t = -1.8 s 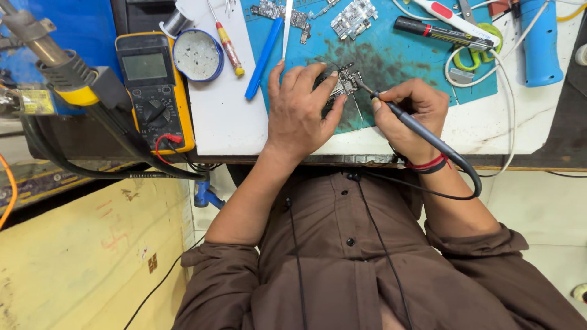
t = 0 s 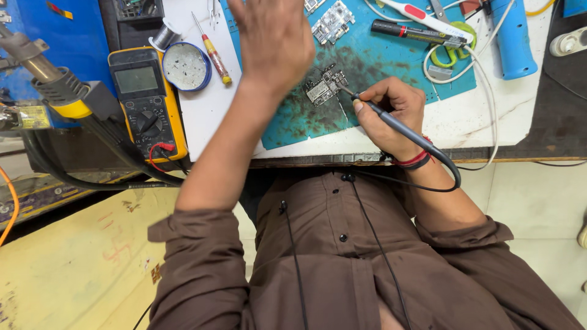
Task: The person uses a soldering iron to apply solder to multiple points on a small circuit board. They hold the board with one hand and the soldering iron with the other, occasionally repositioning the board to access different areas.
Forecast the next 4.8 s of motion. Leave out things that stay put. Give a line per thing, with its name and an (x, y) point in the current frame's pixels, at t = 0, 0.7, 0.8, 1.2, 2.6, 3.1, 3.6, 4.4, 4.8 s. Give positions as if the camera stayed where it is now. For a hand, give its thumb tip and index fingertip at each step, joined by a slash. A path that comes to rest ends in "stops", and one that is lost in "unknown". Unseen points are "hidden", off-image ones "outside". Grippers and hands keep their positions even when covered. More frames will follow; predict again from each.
left hand: (296, 16)/outside (331, 100)/(329, 69) stops

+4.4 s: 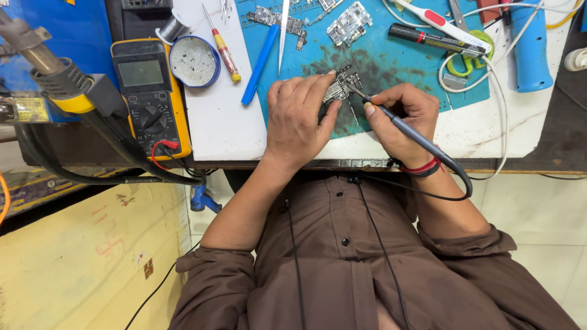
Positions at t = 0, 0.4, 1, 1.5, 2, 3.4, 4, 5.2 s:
grey soldering iron: (406, 129) (406, 129) (408, 127) (407, 128) (408, 129) (421, 121) (418, 122) (424, 122)
left hand: (337, 105)/(332, 71) (337, 105)/(332, 71) (338, 103)/(331, 70) (338, 103)/(331, 69) (335, 102)/(334, 70) (367, 194)/(375, 185) (360, 203)/(368, 195) (329, 175)/(357, 167)
right hand: (371, 105)/(377, 102) (370, 104)/(376, 101) (372, 104)/(377, 101) (369, 105)/(374, 102) (372, 103)/(378, 99) (372, 92)/(376, 94) (372, 94)/(378, 94) (380, 93)/(386, 92)

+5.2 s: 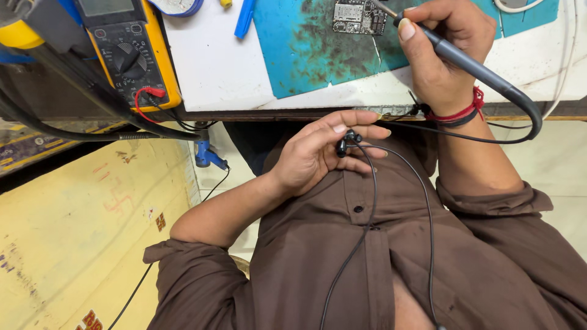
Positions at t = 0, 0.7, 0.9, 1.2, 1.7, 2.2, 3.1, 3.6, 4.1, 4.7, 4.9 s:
grey soldering iron: (459, 58) (458, 57) (458, 58) (458, 58) (467, 70) (459, 73) (458, 64) (440, 83) (438, 86) stops
left hand: (341, 125)/(373, 116) (336, 121)/(367, 121) (344, 130)/(372, 120) (351, 145)/(371, 120) (358, 102)/(360, 79) (357, 40)/outside (351, 41)/outside (358, 46)/outside (358, 48)/(356, 1) stops
right hand: (406, 21)/(413, 19) (407, 21)/(414, 19) (407, 20)/(413, 18) (407, 20)/(414, 21) (417, 32)/(422, 38) (410, 41)/(416, 46) (416, 30)/(426, 22) (399, 44)/(408, 44) (393, 48)/(404, 49) stops

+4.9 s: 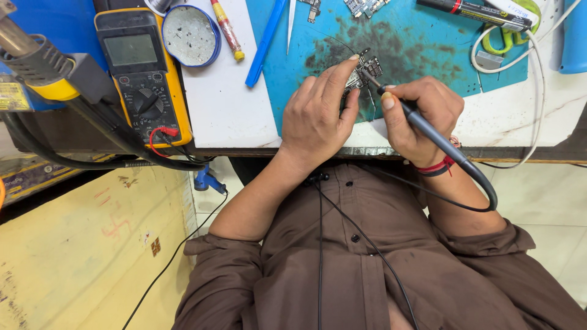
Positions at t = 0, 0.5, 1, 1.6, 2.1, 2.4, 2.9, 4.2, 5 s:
grey soldering iron: (426, 128) (423, 127) (422, 127) (424, 125) (426, 125) (427, 126) (426, 127) (459, 121) (448, 128)
small black circuit board: (360, 72) (361, 72) (361, 72) (361, 72) (362, 71) (361, 72) (362, 72) (368, 80) (372, 80)
right hand: (385, 95)/(393, 94) (383, 94)/(394, 92) (382, 93)/(392, 90) (384, 92)/(394, 90) (387, 91)/(394, 91) (388, 90)/(395, 92) (386, 92)/(395, 93) (417, 90)/(418, 84) (399, 97)/(402, 100)

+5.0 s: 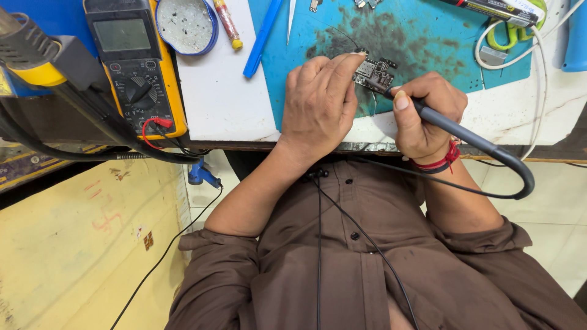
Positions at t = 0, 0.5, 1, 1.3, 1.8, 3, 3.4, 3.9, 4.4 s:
grey soldering iron: (448, 125) (457, 113) (437, 88) (451, 98) (470, 112) (450, 126) (450, 125) (451, 125) (444, 124)
small black circuit board: (373, 73) (369, 71) (369, 71) (369, 71) (369, 71) (370, 74) (371, 73) (367, 68) (365, 62)
left hand: (351, 85)/(360, 52) (388, 186)/(396, 150) (374, 210)/(380, 167) (312, 189)/(315, 184) (336, 216)/(348, 195) (350, 83)/(362, 37) (352, 84)/(365, 35) (353, 84)/(356, 40) (355, 84)/(356, 40)
right hand: (400, 93)/(403, 96) (426, 76)/(435, 58) (425, 24)/(432, 27) (562, 1)/outside (447, 65)/(452, 49) (402, 95)/(409, 95) (400, 94)/(407, 96) (407, 90)/(413, 87) (398, 89)/(405, 90)

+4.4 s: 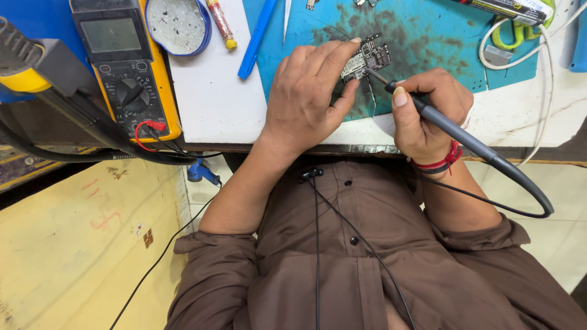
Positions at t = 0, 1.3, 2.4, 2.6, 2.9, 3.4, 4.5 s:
grey soldering iron: (446, 125) (439, 123) (438, 110) (445, 110) (439, 116) (434, 116) (430, 117)
small black circuit board: (364, 61) (365, 60) (351, 61) stops
left hand: (354, 83)/(355, 39) (354, 84)/(355, 43) (359, 85)/(343, 34) (351, 87)/(344, 26) (352, 89)/(351, 26) (354, 89)/(353, 33) (353, 88)/(351, 35)
right hand: (398, 88)/(406, 89) (393, 87)/(401, 90) (405, 79)/(419, 61) (396, 81)/(405, 69) (396, 84)/(400, 83) (392, 85)/(399, 83) (390, 83)/(395, 83)

